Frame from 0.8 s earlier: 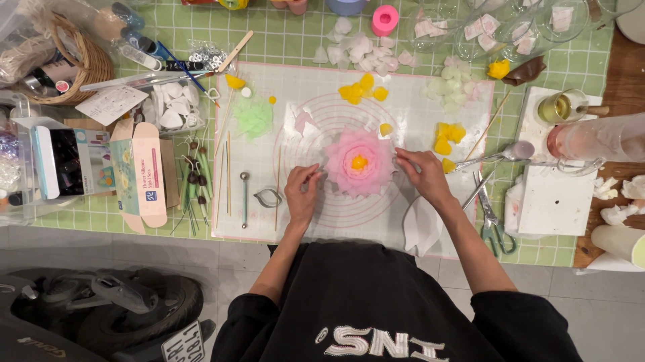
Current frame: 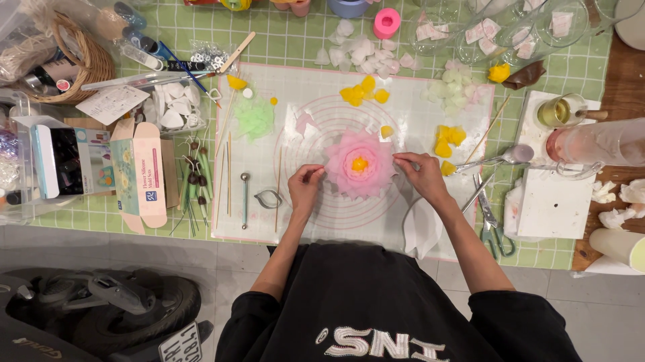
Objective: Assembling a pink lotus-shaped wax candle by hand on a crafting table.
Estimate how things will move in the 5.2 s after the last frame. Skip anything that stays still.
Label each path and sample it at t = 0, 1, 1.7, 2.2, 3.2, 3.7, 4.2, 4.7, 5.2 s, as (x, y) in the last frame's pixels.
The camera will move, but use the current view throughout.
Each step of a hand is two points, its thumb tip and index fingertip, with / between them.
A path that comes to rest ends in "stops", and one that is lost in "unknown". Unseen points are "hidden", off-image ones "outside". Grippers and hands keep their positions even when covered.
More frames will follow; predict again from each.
left hand: (321, 169)/(322, 168) (320, 164)/(323, 156) (325, 148)/(328, 146) (353, 134)/(352, 129) (347, 167)/(347, 161) (341, 169)/(339, 162) (340, 194)/(348, 199) (346, 194)/(352, 197) (293, 134)/(294, 131)
right hand: (397, 162)/(396, 155) (394, 151)/(389, 148) (384, 142)/(380, 139) (385, 142)/(380, 139) (355, 160)/(357, 155) (382, 160)/(380, 152) (379, 196)/(369, 202) (378, 200)/(370, 201) (406, 193)/(395, 198)

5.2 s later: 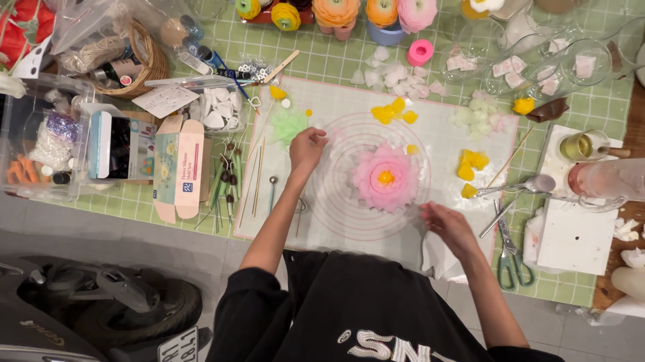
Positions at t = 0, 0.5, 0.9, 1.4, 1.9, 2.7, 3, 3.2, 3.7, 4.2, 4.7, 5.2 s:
thin pale pink wax scrap: (334, 135) (345, 129) (356, 124) (371, 117) (522, 202) outside hidden hidden hidden hidden hidden hidden
left hand: (328, 144)/(328, 141) (335, 144)/(325, 142) (333, 133)/(338, 133) (357, 124)/(357, 123) (434, 192)/(439, 189) (459, 168)/(459, 168) (501, 180)/(496, 186) (559, 230)/(568, 220) (553, 187)/(562, 199) (559, 226)/(554, 206) outside unknown
right hand: (431, 207)/(419, 212) (454, 215)/(441, 213) (445, 221)/(431, 218) (419, 194)/(411, 178) (522, 210)/(529, 200) outside (625, 236)/(625, 220) (630, 242)/(580, 207) (594, 253)/(593, 221) (578, 246)/(614, 236) (545, 253)/(560, 235) (501, 222)/(505, 207)

